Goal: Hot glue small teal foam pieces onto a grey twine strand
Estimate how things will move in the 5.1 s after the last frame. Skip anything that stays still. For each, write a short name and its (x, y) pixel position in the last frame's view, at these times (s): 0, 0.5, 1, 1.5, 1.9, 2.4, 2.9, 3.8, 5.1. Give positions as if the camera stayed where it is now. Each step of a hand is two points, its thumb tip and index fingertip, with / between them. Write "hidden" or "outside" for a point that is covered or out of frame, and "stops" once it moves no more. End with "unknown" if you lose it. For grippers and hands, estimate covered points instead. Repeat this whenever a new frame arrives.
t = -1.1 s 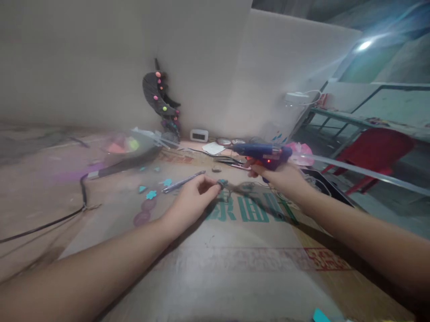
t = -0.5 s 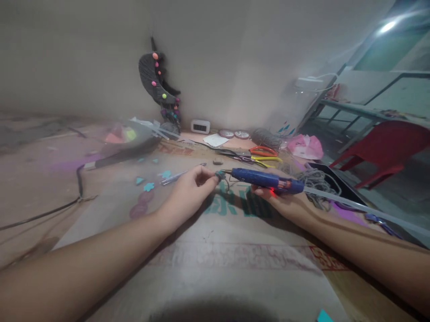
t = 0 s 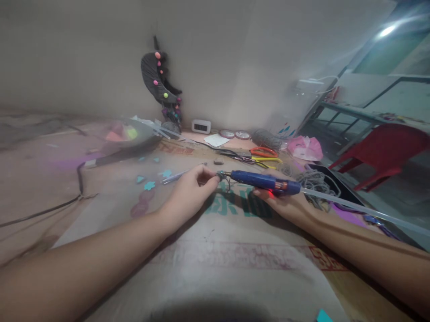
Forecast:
blue hot glue gun: (265, 182) (265, 183) (265, 183) (265, 182) (265, 182) (265, 183) (264, 183) (256, 127) (234, 132)
right hand: (252, 190)/(260, 189) (252, 191)/(259, 188) (252, 190)/(259, 188) (252, 189)/(260, 186) (253, 188)/(260, 187) (253, 190)/(260, 189) (252, 190)/(260, 188) (247, 136)/(249, 136) (224, 191)/(235, 181)

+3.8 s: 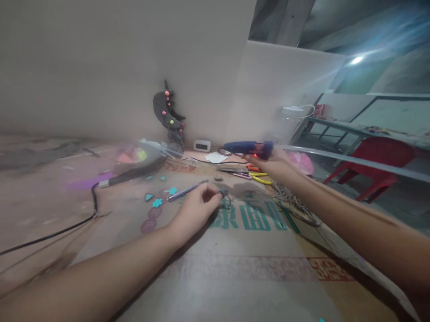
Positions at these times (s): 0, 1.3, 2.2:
blue hot glue gun: (250, 148) (231, 153) (231, 153)
right hand: (243, 156)/(245, 155) (225, 205)/(235, 196) (235, 196)/(232, 196)

